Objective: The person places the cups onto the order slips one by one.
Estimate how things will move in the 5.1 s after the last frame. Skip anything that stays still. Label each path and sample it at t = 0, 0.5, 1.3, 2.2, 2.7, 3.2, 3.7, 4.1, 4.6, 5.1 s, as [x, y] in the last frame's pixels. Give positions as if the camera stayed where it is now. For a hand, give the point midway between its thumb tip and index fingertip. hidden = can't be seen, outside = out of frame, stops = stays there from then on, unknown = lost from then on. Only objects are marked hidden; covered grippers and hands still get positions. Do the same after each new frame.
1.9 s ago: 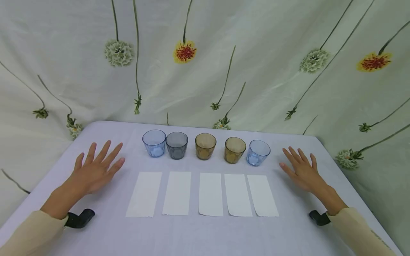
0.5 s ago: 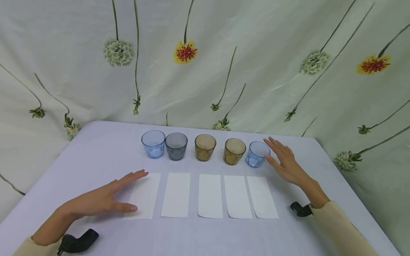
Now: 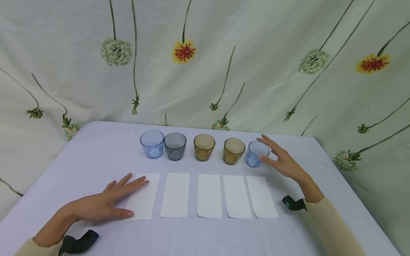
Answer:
light blue glass cup: [257, 154] [257, 154] [257, 154] [260, 156] [261, 157] [262, 162] [265, 170] [267, 176] [267, 179] [266, 183]
right hand: [249, 148] [245, 148] [246, 148] [249, 150] [250, 153] [249, 159] [251, 167] [253, 173] [255, 179] [254, 182]

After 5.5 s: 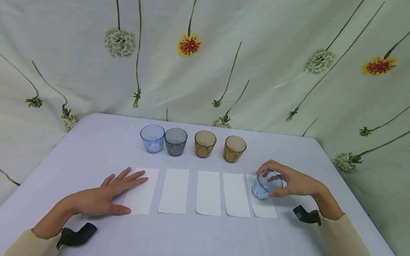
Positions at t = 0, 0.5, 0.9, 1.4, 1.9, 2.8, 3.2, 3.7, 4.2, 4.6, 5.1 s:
right hand: [255, 183] [255, 184] [255, 183] [256, 178] [258, 173] [250, 159] [243, 150] [236, 144] [228, 143] [224, 143] [224, 145]

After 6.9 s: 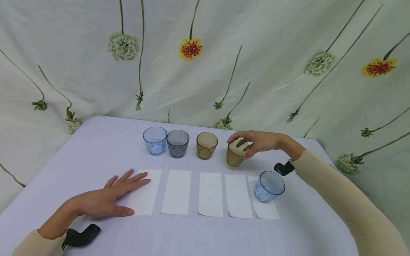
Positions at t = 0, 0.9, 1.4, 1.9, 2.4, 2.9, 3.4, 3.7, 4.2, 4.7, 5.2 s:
amber glass cup: [237, 153] [239, 169] [240, 176] [241, 178] [240, 182] stops
right hand: [227, 150] [229, 167] [230, 175] [230, 178] [230, 182] [231, 182] [231, 180] [236, 172] [265, 149] [278, 155] [270, 165]

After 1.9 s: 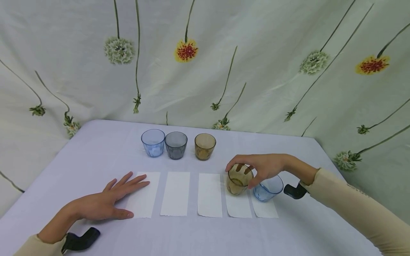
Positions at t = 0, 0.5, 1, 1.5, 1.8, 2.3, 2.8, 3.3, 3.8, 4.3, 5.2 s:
right hand: [228, 179] [228, 182] [229, 182] [229, 180] [234, 172] [262, 149] [275, 155] [268, 165] [263, 175] [262, 180] [261, 180]

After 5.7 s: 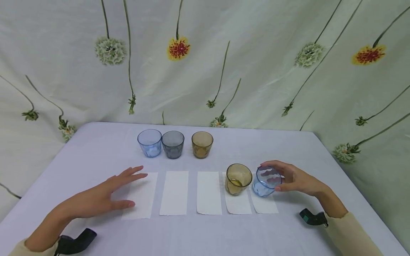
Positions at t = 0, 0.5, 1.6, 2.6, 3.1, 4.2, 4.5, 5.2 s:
left hand: [135, 189] [151, 172] [188, 139] [197, 137] [199, 140] [198, 140] stops

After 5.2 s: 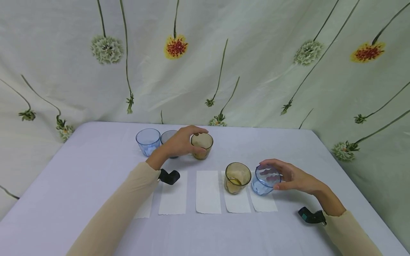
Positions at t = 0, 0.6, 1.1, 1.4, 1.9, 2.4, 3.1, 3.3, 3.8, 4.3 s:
amber glass cup: [202, 146] [203, 147] [204, 152] [205, 157] [208, 167] [210, 174] stops
left hand: [199, 142] [203, 144] [206, 152] [207, 156] [211, 167] [212, 175] [212, 178] [211, 177] [212, 177] [212, 170]

